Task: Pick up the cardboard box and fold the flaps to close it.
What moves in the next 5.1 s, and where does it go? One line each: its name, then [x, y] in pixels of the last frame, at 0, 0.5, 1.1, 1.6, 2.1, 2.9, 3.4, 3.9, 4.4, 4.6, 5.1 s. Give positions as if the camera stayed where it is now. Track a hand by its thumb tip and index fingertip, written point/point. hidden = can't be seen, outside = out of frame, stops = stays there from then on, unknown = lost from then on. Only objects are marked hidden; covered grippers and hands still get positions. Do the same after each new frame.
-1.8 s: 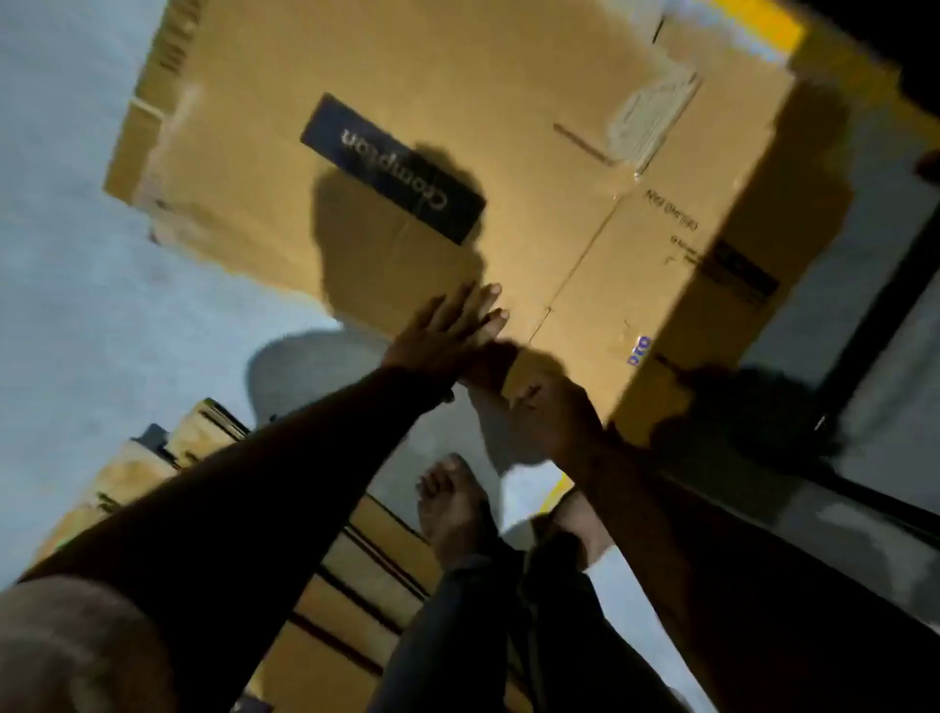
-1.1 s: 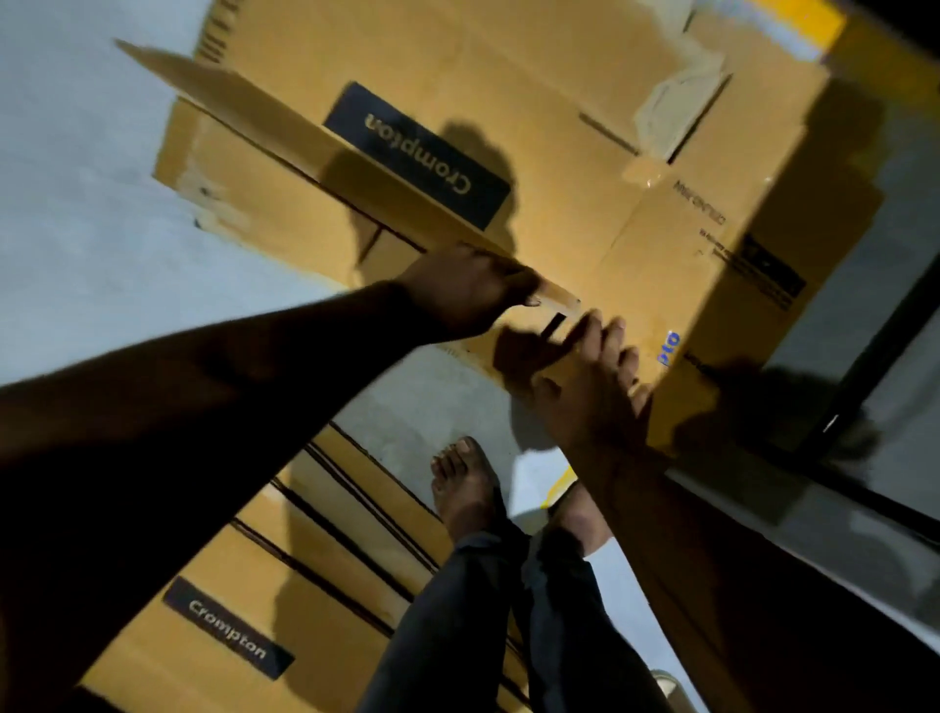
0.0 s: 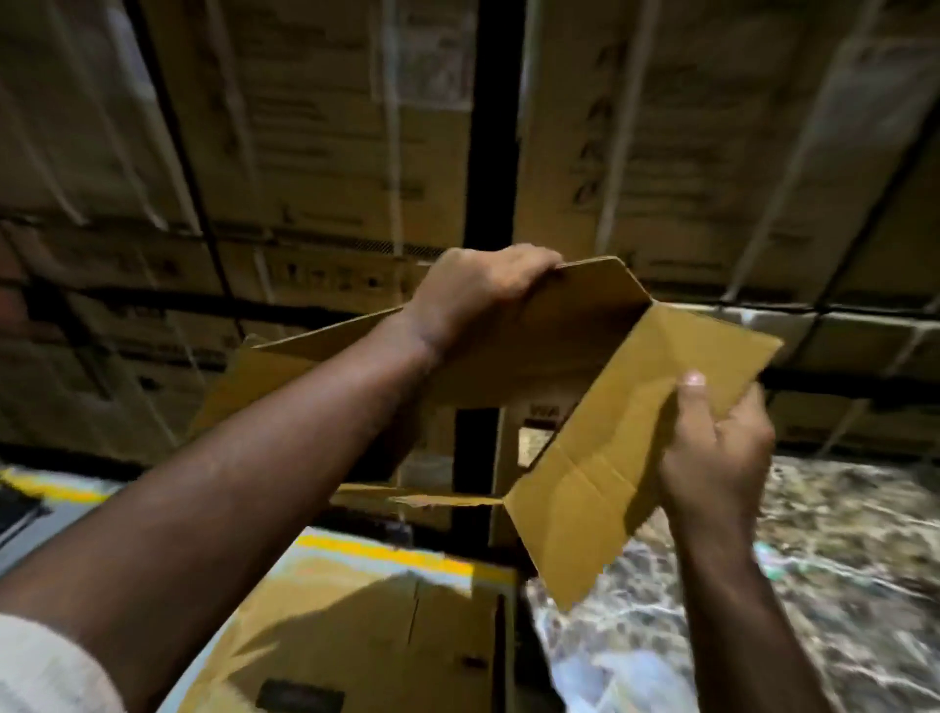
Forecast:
brown Crompton cardboard box: [492, 412] [739, 502] [714, 501] [731, 499] [717, 482] [721, 501] [739, 495] [734, 494] [736, 510] [727, 506] [726, 515]
left hand: [540, 294]/[554, 258] [682, 391]/[682, 317] [604, 373]/[562, 333] [602, 413]/[595, 401] [623, 440]/[612, 384] [655, 448]/[583, 417] [660, 421]/[598, 438] [688, 401]/[680, 338] [705, 409]/[698, 397] [682, 449]/[665, 433] [608, 454]/[553, 438]
right hand: [695, 370]/[699, 365] outside [754, 460]/[737, 377] [681, 477]/[659, 461] [887, 480]/[895, 456] [789, 458]/[770, 443] [814, 492]/[813, 480] [771, 482]/[796, 496] [783, 477]/[789, 482] [798, 479]/[799, 474] [728, 495]/[715, 461]

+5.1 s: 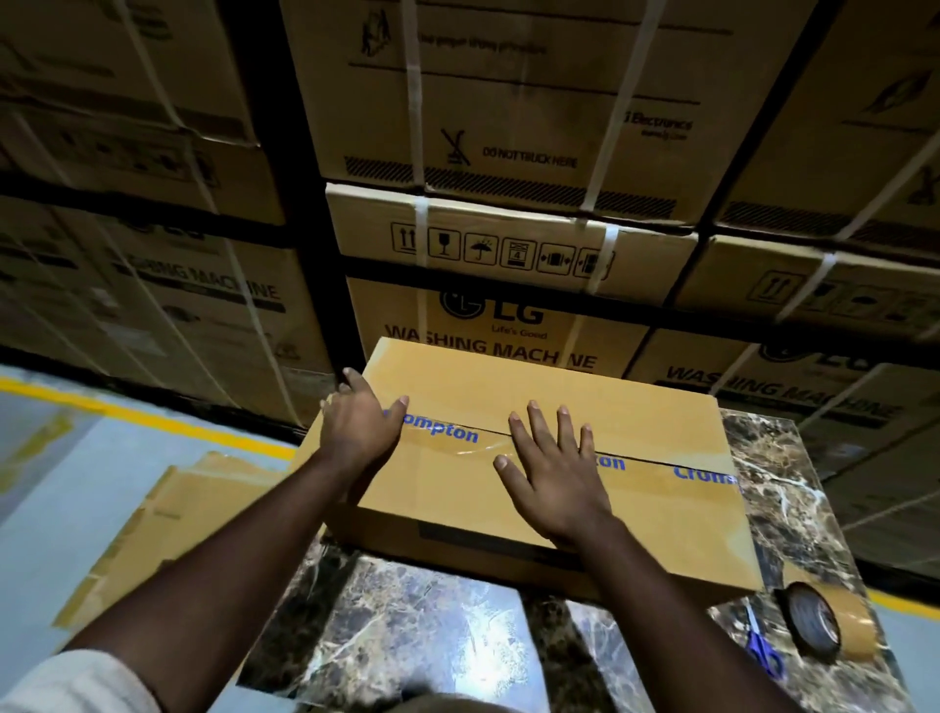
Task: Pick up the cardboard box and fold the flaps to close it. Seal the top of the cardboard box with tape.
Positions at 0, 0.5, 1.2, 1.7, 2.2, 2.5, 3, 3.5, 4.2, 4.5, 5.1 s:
brown Crompton cardboard box: [529, 470] [530, 473] [532, 466] [547, 467] [550, 471] [540, 473] [519, 471] [519, 471] [519, 471] [519, 471] [536, 471]
roll of brown packing tape: [828, 622] [828, 622] [834, 607] [823, 614] [812, 620] [837, 535] [537, 431] [434, 399] [433, 394] [455, 408] [452, 410]
left hand: [399, 396]/[341, 372] [440, 410]/[406, 376] [698, 485]/[676, 435] [695, 485]/[679, 435] [692, 485]/[678, 436] [629, 450]/[625, 431] [476, 365]/[475, 378] [346, 373]/[355, 384] [325, 382]/[333, 384] [336, 402]/[339, 411] [364, 419]/[365, 418]
right hand: [503, 457]/[517, 413] [492, 453]/[488, 414] [801, 572]/[821, 596] unknown

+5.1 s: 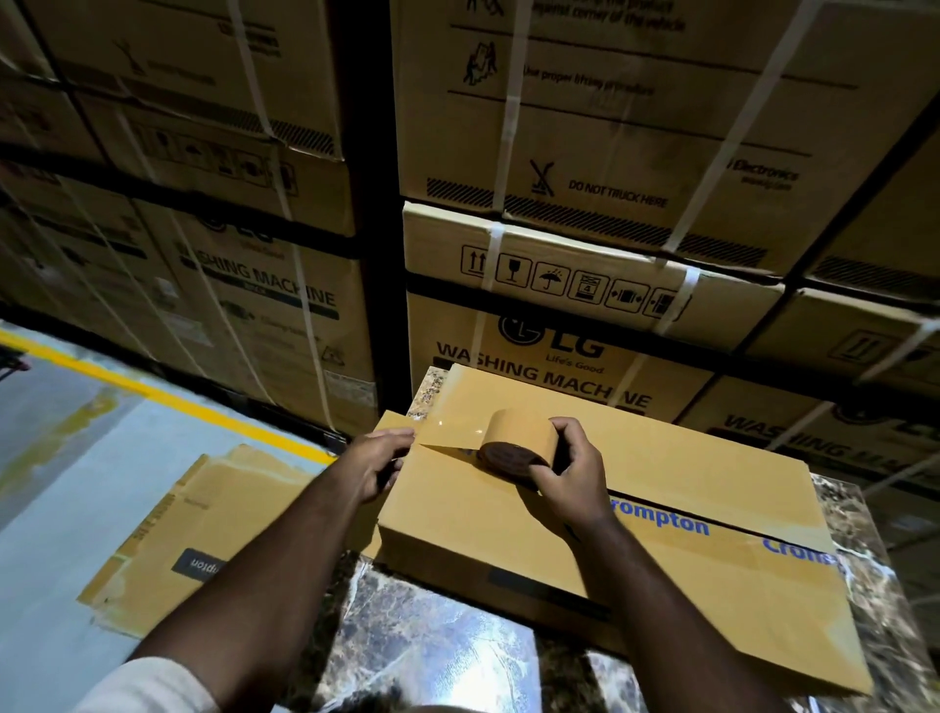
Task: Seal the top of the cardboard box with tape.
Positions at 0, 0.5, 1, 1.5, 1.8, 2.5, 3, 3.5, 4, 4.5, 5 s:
brown Crompton cardboard box: [617, 526] [626, 516] [664, 524] [713, 539] [681, 520] [723, 541] [830, 581] [855, 583] [837, 573] [828, 567] [734, 546]
roll of brown packing tape: [519, 445] [517, 443] [580, 458] [657, 481] [654, 481] [754, 515] [810, 540] [918, 583] [874, 608] [822, 606] [805, 609]
left hand: [419, 441]/[418, 438] [501, 481]/[472, 404] [543, 481]/[515, 414] [595, 503]/[562, 431] [644, 521]/[606, 444] [736, 551]/[683, 466] [853, 600]/[779, 497] [837, 595]/[774, 497] [918, 645]/[870, 535] [871, 637]/[841, 534] [813, 568]/[792, 478]
right hand: [522, 466]/[540, 428] [525, 463]/[543, 406] [603, 479]/[595, 424] [685, 505]/[715, 454] [693, 510]/[688, 441] [800, 545]/[800, 479] [869, 575]/[859, 503] outside/[935, 568] outside [840, 596]/[843, 579] [840, 612]/[853, 591]

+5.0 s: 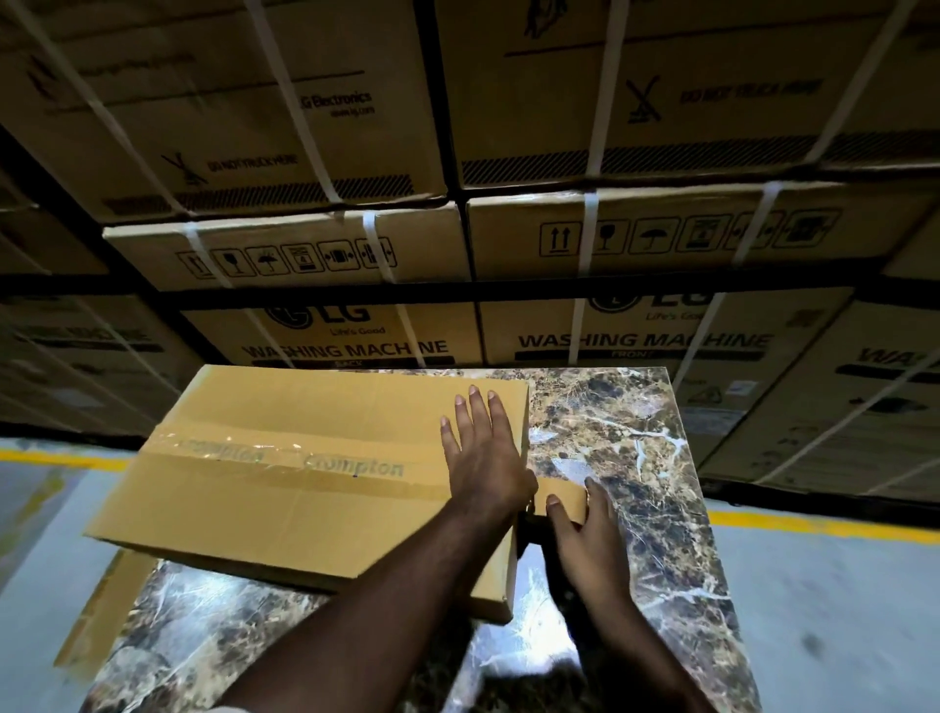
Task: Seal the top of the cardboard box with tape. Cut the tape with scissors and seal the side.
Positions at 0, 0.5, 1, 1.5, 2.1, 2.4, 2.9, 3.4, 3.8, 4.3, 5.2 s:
brown Crompton cardboard box: [323, 478] [326, 481] [318, 477] [306, 477] [304, 475] [318, 476] stops
roll of brown packing tape: [560, 504] [558, 504] [553, 503] [553, 503] [553, 503] [553, 503] [560, 507] [560, 504] [567, 495] [613, 394] [516, 377]
blue-handled scissors: [584, 618] [584, 618] [582, 614] [581, 610] [603, 597] [552, 549] [532, 552] [532, 520] [533, 508] [607, 563] [605, 572]
left hand: [521, 467]/[487, 388] [506, 466]/[493, 418] [512, 473]/[488, 418] [510, 475]/[487, 418] [511, 478]/[488, 421] [534, 477]/[526, 401] [528, 483]/[541, 471] [535, 482]/[545, 473] [548, 486]/[551, 470] [586, 424]/[594, 410] [509, 414]/[514, 400]
right hand: [557, 501]/[587, 476] [529, 523]/[517, 474] [589, 585]/[587, 582] [603, 649]/[597, 649] [593, 623]/[594, 620] [532, 551]/[529, 573] [526, 555]/[516, 588] [533, 519]/[513, 563] [524, 504]/[515, 544] [612, 576]/[610, 582] [533, 471]/[530, 440]

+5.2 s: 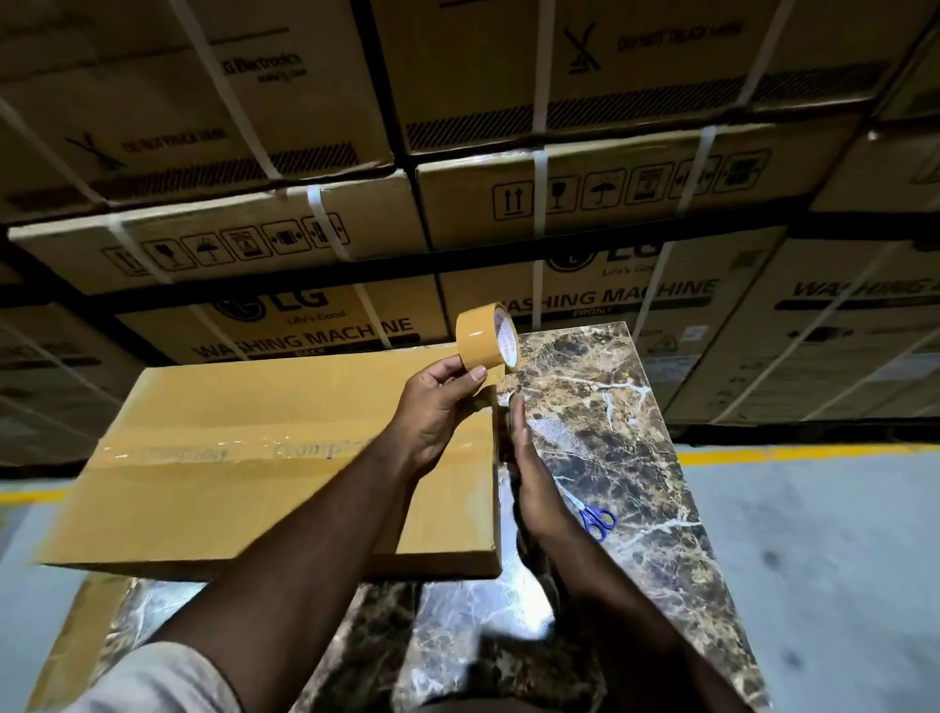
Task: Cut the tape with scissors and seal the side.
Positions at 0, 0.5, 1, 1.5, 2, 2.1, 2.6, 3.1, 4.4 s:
roll of brown packing tape: [486, 338] [495, 435] [442, 417] [425, 423] [479, 421] [484, 418] [481, 415] [482, 481] [495, 545]
left hand: [484, 375]/[486, 362] [478, 440]/[492, 421] [428, 392]/[426, 383] [456, 298]/[462, 300] [486, 329]/[489, 333] [485, 339]/[487, 343] [489, 317]/[486, 337] [477, 339]/[480, 358] [494, 347]/[479, 318]
right hand: [513, 426]/[506, 399] [501, 424]/[516, 364] [441, 436]/[473, 433] [452, 400]/[451, 445] [471, 395]/[477, 406] [476, 391]/[480, 400] [474, 384]/[472, 409] [497, 451]/[479, 458] [494, 517]/[492, 545]

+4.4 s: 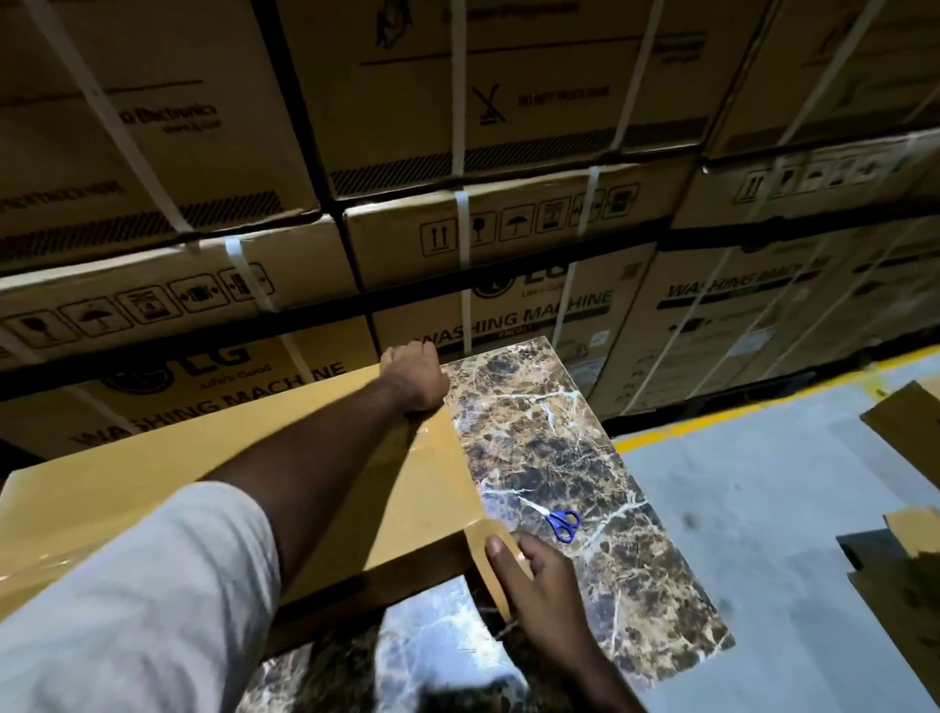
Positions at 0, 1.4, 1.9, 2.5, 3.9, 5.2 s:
roll of brown packing tape: [499, 566] [511, 585] [502, 599] [513, 598] [509, 615] [482, 629]
blue-handled scissors: [554, 517] [554, 517] [554, 517] [555, 517] [536, 570] [569, 548]
left hand: [445, 376]/[423, 351] [498, 509]/[484, 447] [502, 533]/[493, 451] [477, 552]/[477, 517] [495, 567]/[499, 579] [487, 578]/[476, 601]
right hand: [488, 539]/[489, 569] [489, 566]/[501, 559] [477, 566]/[499, 555] [541, 542]/[544, 545] [558, 591]/[567, 577] [586, 567]/[586, 572]

